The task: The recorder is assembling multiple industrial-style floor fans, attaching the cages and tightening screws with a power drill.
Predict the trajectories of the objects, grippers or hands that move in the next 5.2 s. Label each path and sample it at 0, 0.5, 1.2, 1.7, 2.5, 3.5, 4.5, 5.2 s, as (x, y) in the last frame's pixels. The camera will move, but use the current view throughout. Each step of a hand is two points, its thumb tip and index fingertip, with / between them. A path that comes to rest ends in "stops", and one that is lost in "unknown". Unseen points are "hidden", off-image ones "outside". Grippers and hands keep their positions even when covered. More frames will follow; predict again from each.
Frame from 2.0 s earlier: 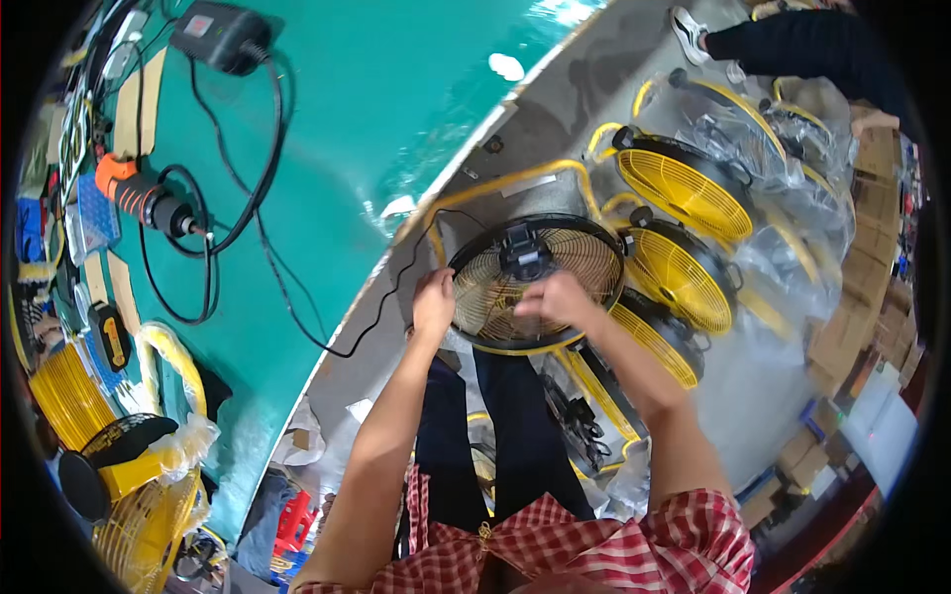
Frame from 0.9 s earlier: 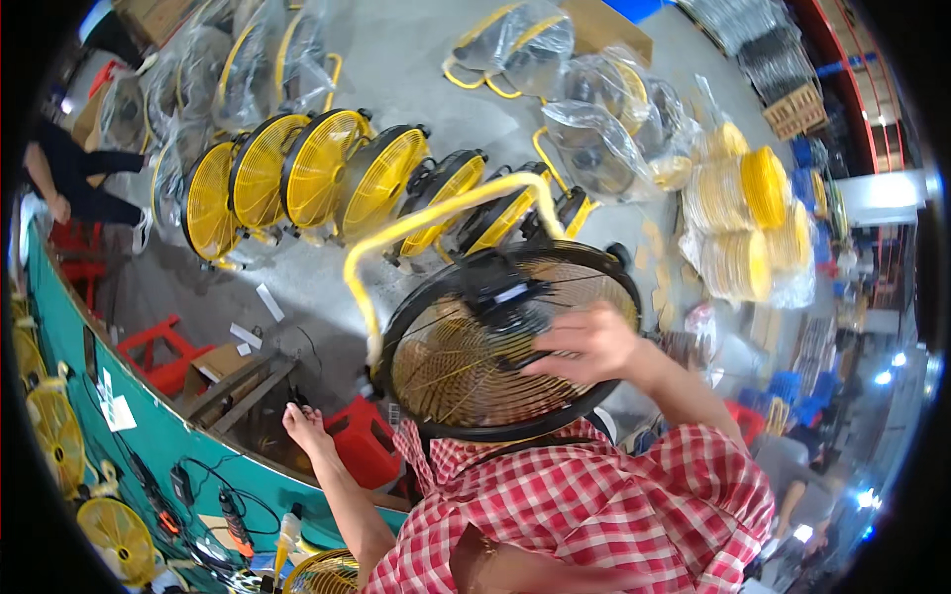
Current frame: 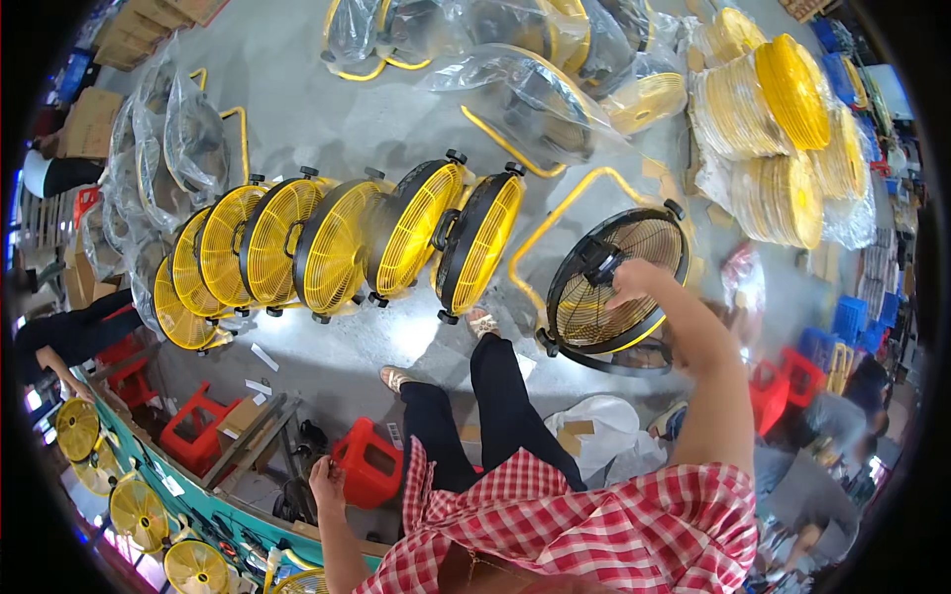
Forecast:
yellow and black floor fan: (617, 285) (578, 254) hidden hidden hidden hidden hidden hidden
black power adapter cord: (325, 457) (328, 476) (335, 520) outside (350, 547) (347, 533) hidden hidden
yellow and black floor fan: (302, 585) (302, 585) (302, 585) (302, 585) outside outside (371, 562) (368, 559)
left hand: (322, 458)/(326, 457) (344, 455)/(340, 446) outside outside outside outside outside/(465, 590) outside/(456, 588)
right hand: (609, 310)/(627, 293) (583, 267)/(588, 251) (287, 566)/(232, 550) outside outside outside outside outside

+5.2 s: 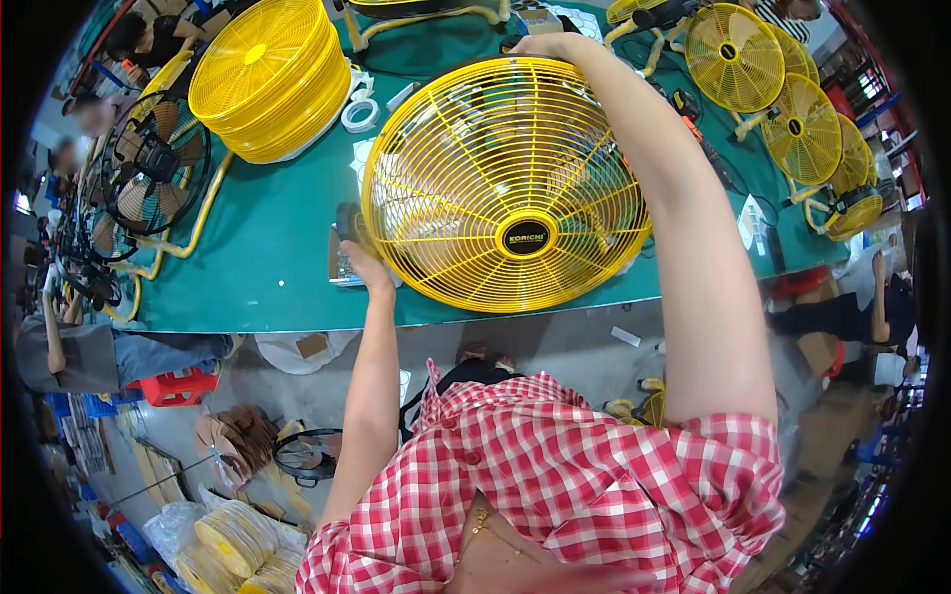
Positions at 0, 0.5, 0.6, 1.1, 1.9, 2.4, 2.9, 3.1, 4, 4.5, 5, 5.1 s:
yellow and black floor fan: (508, 186) (533, 221) (533, 264) (657, 408) (620, 396) (602, 358) (617, 343) (624, 342) hidden hidden hidden (622, 339)
black fan with copper blades: (153, 163) (153, 163) (153, 163) (153, 163) (153, 163) (153, 163) (153, 163) (153, 163) (153, 163) (144, 178) (137, 221) (138, 208)
left hand: (338, 246)/(362, 220) (364, 271)/(380, 262) (364, 295)/(381, 286) (537, 405)/(548, 356) (527, 377)/(521, 368) (475, 392)/(470, 391) (475, 381)/(470, 378) (475, 381)/(469, 379) (132, 249)/(141, 259) (147, 244)/(151, 251) (217, 297)/(221, 287) (215, 295)/(231, 281)
right hand: (503, 67)/(501, 76) (536, 107)/(539, 109) (559, 149)/(557, 143) (764, 362)/(759, 356) (629, 405)/(630, 402) (626, 351)/(627, 346) (636, 324)/(642, 318) (641, 315)/(645, 310) (504, 288)/(511, 286) (347, 246)/(349, 241) (168, 267)/(167, 209) (172, 251)/(169, 197)

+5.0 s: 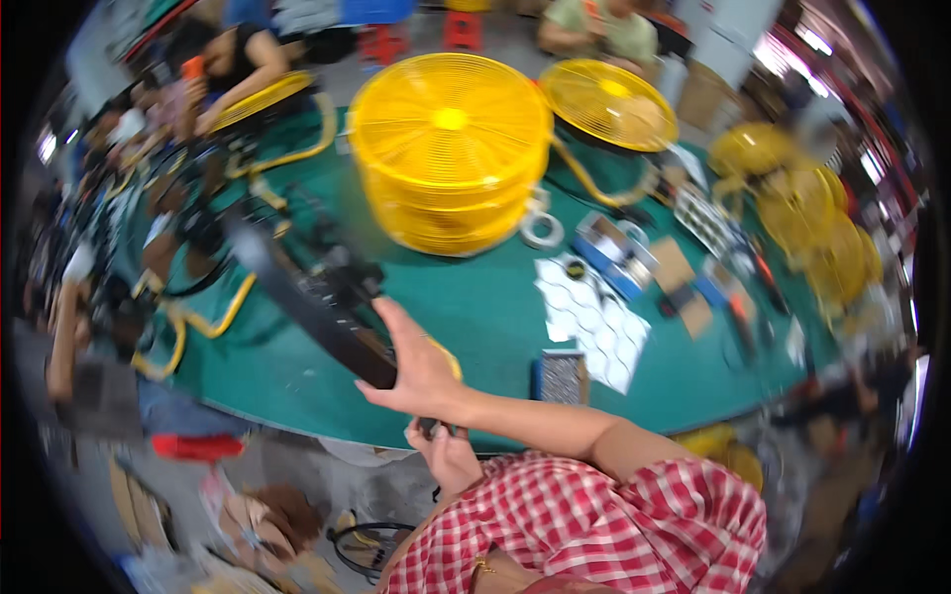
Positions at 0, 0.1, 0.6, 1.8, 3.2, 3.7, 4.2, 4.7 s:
black fan with copper blades: (315, 297) (326, 279) (492, 270) (675, 189) (665, 170) (673, 186) (685, 207) (686, 202)
black fan with copper blades: (122, 305) (122, 305) (122, 305) (122, 305) (322, 322) (325, 314) (323, 290) (335, 267)
left hand: (436, 426)/(421, 408) (432, 423)/(435, 402) (514, 428)/(551, 420) (714, 303)/(722, 302) (451, 269)/(422, 240) (456, 249)/(425, 232) (378, 252)/(352, 235) (344, 323)/(348, 328)
right hand: (367, 381)/(384, 298) (384, 363)/(399, 285) (581, 362)/(609, 273) (747, 209)/(742, 167) (733, 186)/(734, 166) (737, 210)/(741, 180) (750, 228)/(760, 202) (721, 337)/(725, 321)

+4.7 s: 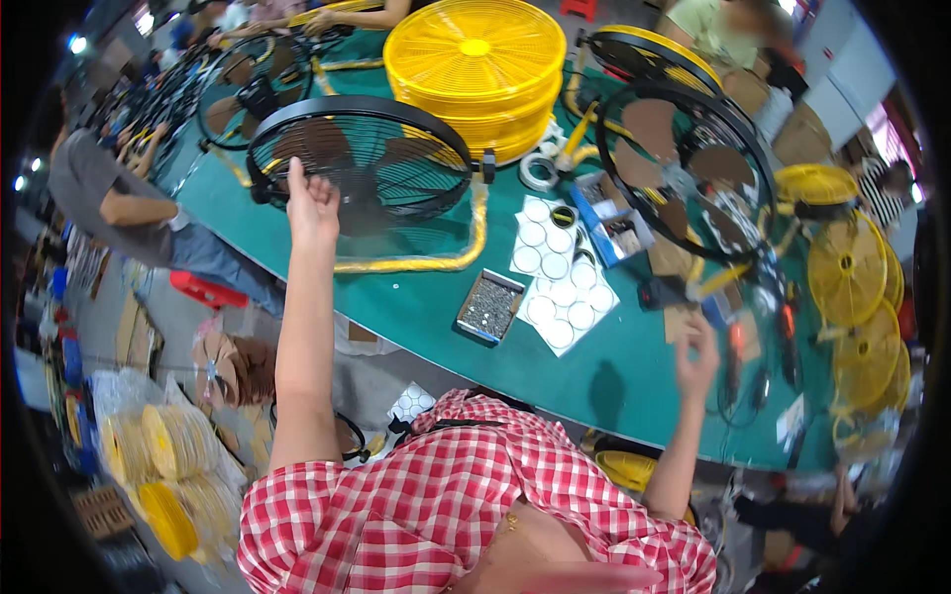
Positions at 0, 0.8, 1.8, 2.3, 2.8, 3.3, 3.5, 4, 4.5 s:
black fan with copper blades: (361, 160) (440, 212) (717, 367) (680, 362) (648, 374) stops
yellow wire fan grille: (474, 48) (474, 48) (474, 48) (474, 48) (474, 48) (474, 48) (474, 48) (483, 49) (542, 58)
left hand: (293, 158)/(300, 167) (408, 4)/(453, 37) (730, 255)/(719, 250) (610, 237)/(603, 255) (615, 233)/(591, 260) (627, 236)/(601, 255) (531, 131)/(524, 121) (501, 76)/(493, 76) (327, 2)/outside
right hand: (684, 337)/(694, 319) (653, 449)/(663, 437) (754, 387)/(759, 375) (767, 368)/(751, 356) (751, 341)/(738, 345) (757, 344)/(740, 354) (758, 348)/(740, 362) (755, 349)/(738, 360) (758, 340)/(756, 334)

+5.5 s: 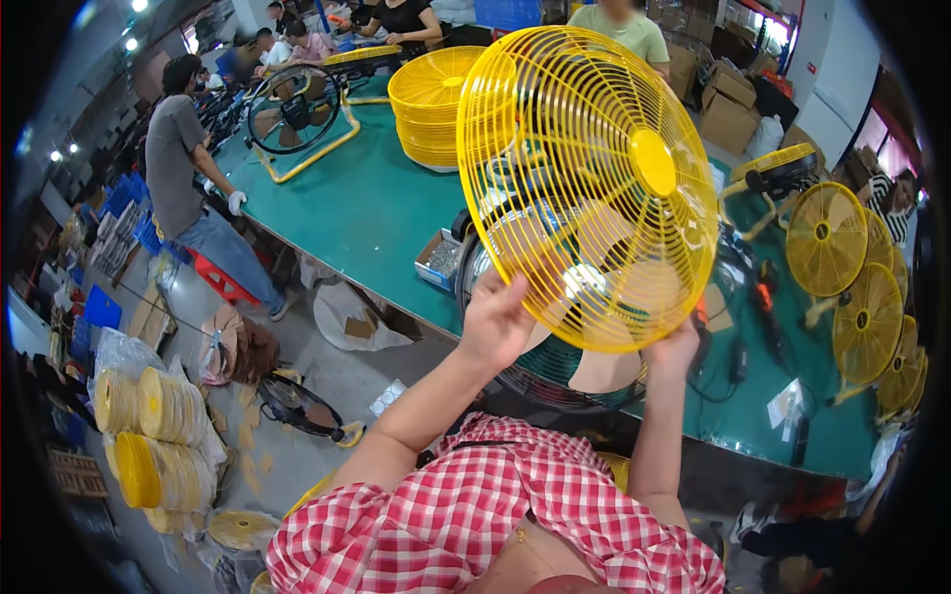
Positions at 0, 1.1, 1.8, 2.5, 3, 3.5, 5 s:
yellow wire fan grille: (590, 186) (604, 249) (588, 248) (593, 246) (610, 239) (617, 253) (570, 307)
left hand: (501, 260)/(523, 230) (469, 276)/(542, 247) (557, 332)/(556, 273) (580, 357)/(576, 296) (605, 391)/(618, 349) (479, 260)/(542, 247) (476, 246)/(460, 240)
right hand: (687, 308)/(676, 284) (721, 327)/(702, 310) (721, 322)/(694, 315) (693, 348)/(675, 328) (680, 354)/(662, 334) (729, 329)/(711, 311) (665, 241)/(683, 235)

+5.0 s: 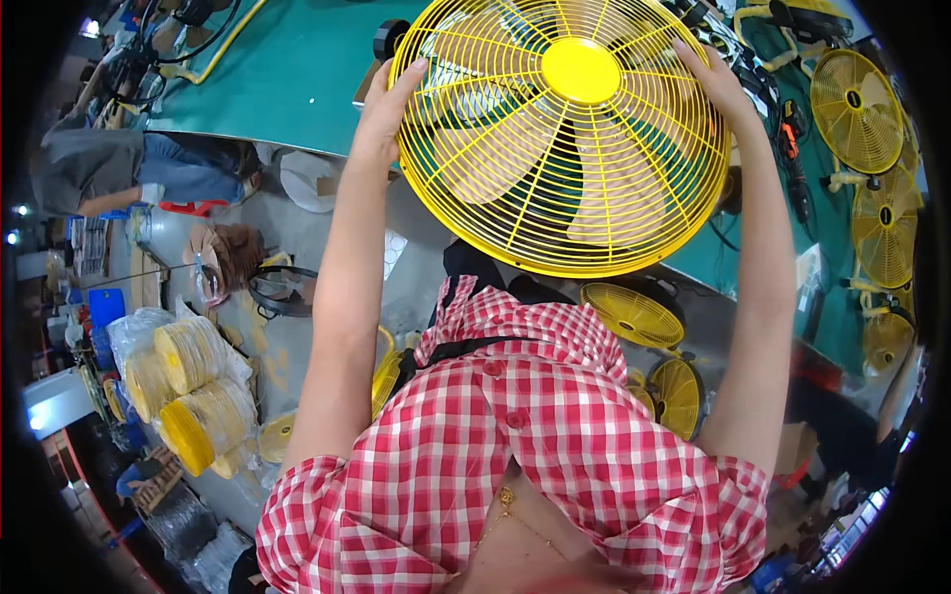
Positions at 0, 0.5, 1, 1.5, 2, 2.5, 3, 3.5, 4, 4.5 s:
orange and black electric screwdriver: hidden hidden hidden (728, 139) (730, 144) (864, 270) (852, 370) (831, 400) (774, 283) (668, 207)
left hand: (423, 63)/(405, 62) (420, 62)/(411, 62) (411, 64)/(414, 64) (392, 65)/(395, 60) (312, 83)/(331, 85) (383, 69)/(377, 74) (403, 88)/(399, 85) (387, 59)/(395, 61) (392, 142)/(408, 136) (536, 269)/(545, 282)
right hand: (680, 48)/(698, 46) (676, 49)/(683, 52) (676, 54)/(691, 51) (768, 73)/(763, 66) (707, 167)/(730, 158) (843, 258)/(853, 250) (849, 364)/(870, 347) (821, 399)/(866, 358) (744, 293)/(775, 242) (636, 220)/(661, 180)

